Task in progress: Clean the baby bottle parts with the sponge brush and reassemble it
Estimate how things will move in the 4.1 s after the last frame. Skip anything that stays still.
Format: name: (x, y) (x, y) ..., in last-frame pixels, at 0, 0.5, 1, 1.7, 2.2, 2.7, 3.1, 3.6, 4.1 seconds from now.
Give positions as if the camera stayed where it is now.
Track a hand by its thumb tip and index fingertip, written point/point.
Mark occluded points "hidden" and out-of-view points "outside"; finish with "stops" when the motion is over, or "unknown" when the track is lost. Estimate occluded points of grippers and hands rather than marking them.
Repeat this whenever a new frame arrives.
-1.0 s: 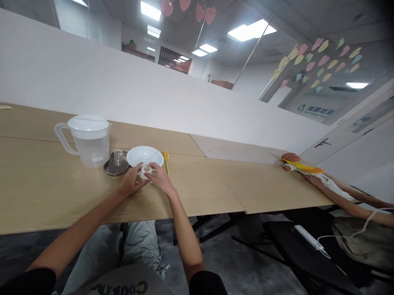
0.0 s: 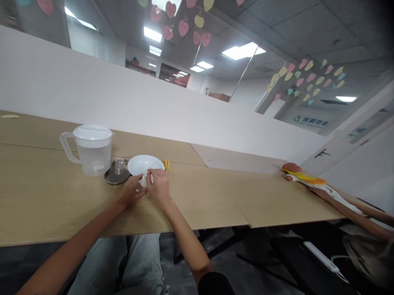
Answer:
clear dome bottle cap: (119, 166) (119, 166) (119, 166) (119, 166) hidden hidden hidden hidden (146, 183)
left hand: (145, 188)/(144, 177) (147, 187)/(145, 175) (147, 185)/(143, 171) (135, 172)/(132, 159) (124, 162)/(125, 162) (135, 156)/(134, 156) (153, 166)/(159, 160) (150, 174)/(154, 176) (151, 174)/(154, 177)
right hand: (148, 175)/(146, 173) (147, 173)/(145, 170) (144, 179)/(145, 169) (154, 175)/(159, 165) (161, 149)/(157, 149) (153, 148)/(150, 148) (151, 170)/(146, 151) (150, 180)/(145, 166) (150, 181)/(149, 171)

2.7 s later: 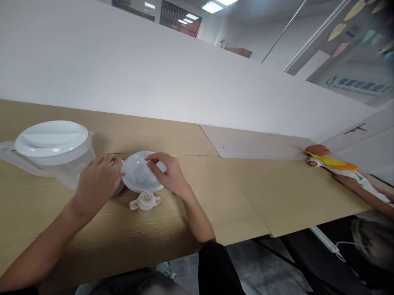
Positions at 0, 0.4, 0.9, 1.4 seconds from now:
left hand: (123, 171)/(124, 168) (150, 197)/(160, 183) (148, 199)/(153, 199) (149, 203)/(153, 204)
right hand: (149, 164)/(144, 161) (148, 200)/(138, 169) (148, 206)/(139, 187) (148, 206)/(146, 193)

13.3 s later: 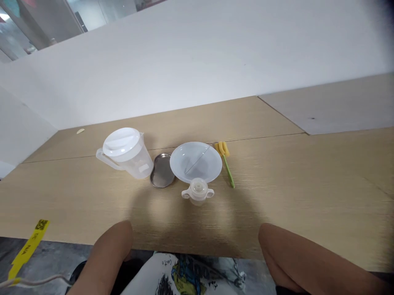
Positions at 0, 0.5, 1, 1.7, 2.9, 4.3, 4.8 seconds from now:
clear dome bottle cap: (198, 185) (198, 185) (198, 185) (196, 186) (198, 187) (202, 163) (186, 162)

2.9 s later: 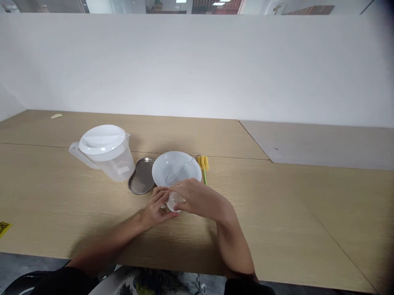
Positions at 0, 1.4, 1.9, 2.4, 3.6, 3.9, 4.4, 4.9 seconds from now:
white screw collar ring: (175, 203) (175, 203) hidden hidden hidden hidden (174, 203) (182, 194)
silicone bottle nipple: (176, 198) (176, 198) hidden hidden hidden hidden hidden (188, 192)
clear dome bottle cap: (175, 199) (183, 174) (167, 172) stops
right hand: (177, 201)/(175, 202) (183, 182)/(180, 174) (165, 195)/(167, 199) (176, 203)/(173, 208) (178, 204)/(168, 199) (177, 204)/(166, 198) (176, 198)/(176, 197) (192, 189)/(185, 190)

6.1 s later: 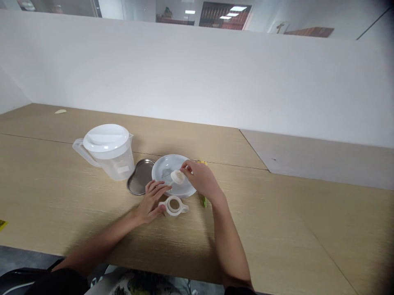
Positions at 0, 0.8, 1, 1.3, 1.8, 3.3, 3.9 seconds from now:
white screw collar ring: (177, 177) (189, 167) (178, 174) (156, 194) (158, 195) (155, 195) (160, 188)
silicone bottle nipple: (182, 175) (194, 166) (183, 173) (160, 191) (162, 194) (178, 166) hidden
left hand: (166, 207)/(172, 188) (162, 197)/(168, 183) (161, 197)/(162, 179) (161, 201)/(156, 181) (161, 203)/(154, 182) (159, 202)/(154, 185) (159, 196)/(154, 180)
right hand: (185, 166)/(183, 168) (197, 161)/(195, 163) (184, 169)/(183, 170) (158, 189)/(158, 188) (162, 196)/(159, 192) (177, 171)/(176, 168) (164, 185)/(164, 178)

